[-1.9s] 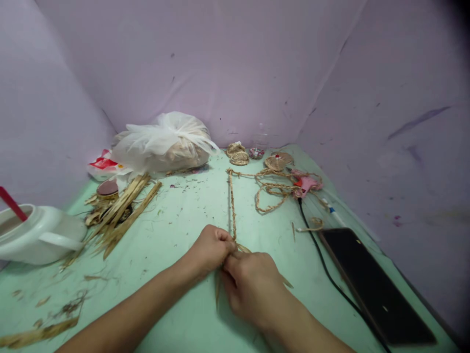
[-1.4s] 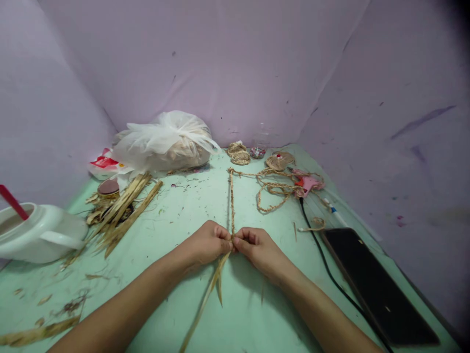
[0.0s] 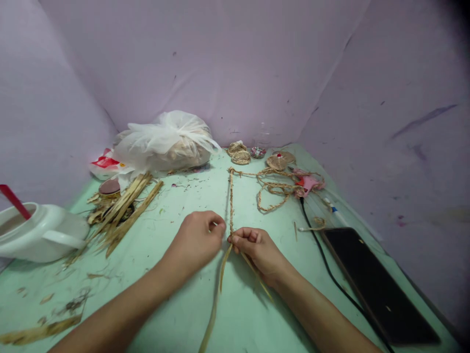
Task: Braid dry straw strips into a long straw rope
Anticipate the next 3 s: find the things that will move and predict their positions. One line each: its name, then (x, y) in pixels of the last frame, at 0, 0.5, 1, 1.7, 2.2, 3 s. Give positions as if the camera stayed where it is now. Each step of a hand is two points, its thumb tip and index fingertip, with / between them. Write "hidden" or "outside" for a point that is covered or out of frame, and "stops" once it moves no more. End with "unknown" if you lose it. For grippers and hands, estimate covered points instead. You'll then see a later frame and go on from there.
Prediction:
left hand: (228, 234)/(227, 237) (230, 252)/(226, 255) (231, 253)/(231, 255) (223, 253)/(222, 260) unknown
right hand: (230, 239)/(235, 246) (242, 249)/(238, 253) (239, 267)/(237, 271) (234, 248)/(238, 250) (231, 247)/(238, 250) (239, 251)/(236, 254)

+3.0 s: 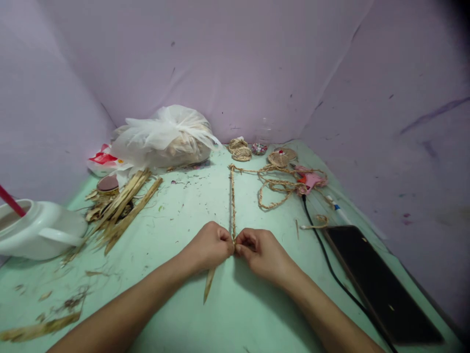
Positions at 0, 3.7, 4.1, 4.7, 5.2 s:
dry straw strip: hidden (57, 93) (260, 252) (280, 269) (274, 271)
right hand: (239, 249)/(237, 252) (51, 53)/(57, 61) (218, 205)/(226, 210) (244, 248)/(245, 247) (241, 252)/(243, 250)

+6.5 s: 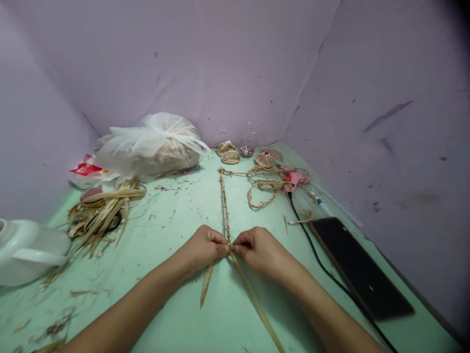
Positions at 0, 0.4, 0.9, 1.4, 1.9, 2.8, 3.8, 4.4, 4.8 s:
dry straw strip: hidden hidden (246, 332) (219, 316) (214, 304) (187, 303) (189, 305) (186, 323) (184, 331)
left hand: (227, 253)/(221, 258) (226, 254)/(221, 259) (224, 256)/(219, 260) (223, 262)/(219, 263) (225, 259)/(220, 259) (232, 289)/(237, 278) (225, 258)/(224, 264) (230, 263)/(226, 266) (232, 263)/(230, 268)
right hand: (238, 251)/(237, 259) (238, 251)/(238, 257) (240, 275)/(230, 272) (249, 273)/(242, 282) (229, 258)/(225, 254) (226, 249)/(232, 253) (240, 258)/(239, 265) (238, 265)/(238, 273) (234, 257)/(236, 262)

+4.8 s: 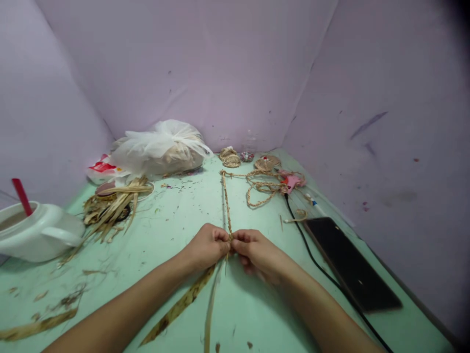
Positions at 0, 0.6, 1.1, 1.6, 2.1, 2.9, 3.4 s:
braided straw rope: (228, 214) (224, 215) (224, 223) (225, 223) (227, 219) (227, 225) (227, 225)
left hand: (228, 250)/(226, 254) (224, 259)/(222, 265) (219, 248)/(222, 244) (227, 256)/(224, 258) (230, 247)/(219, 249) (231, 256)/(225, 255) (231, 252)/(223, 251)
right hand: (230, 244)/(232, 249) (229, 249)/(231, 251) (226, 249)/(232, 254) (235, 252)/(233, 255) (230, 247)/(236, 255) (233, 268)/(234, 271) (256, 274)/(253, 287)

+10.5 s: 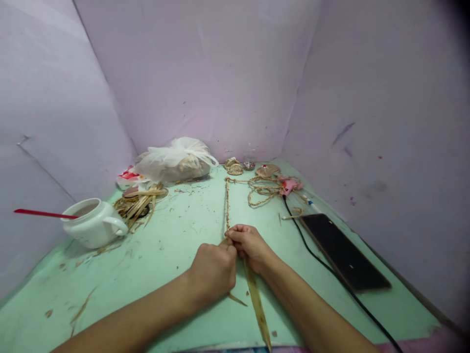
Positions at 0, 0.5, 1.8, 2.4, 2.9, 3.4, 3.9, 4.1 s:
left hand: (231, 252)/(230, 257) (228, 240)/(226, 244) (227, 240)/(224, 243) (226, 242)/(224, 246) (210, 242)/(211, 247) (147, 195)/(150, 194) (131, 207)/(136, 210) (141, 205)/(138, 206)

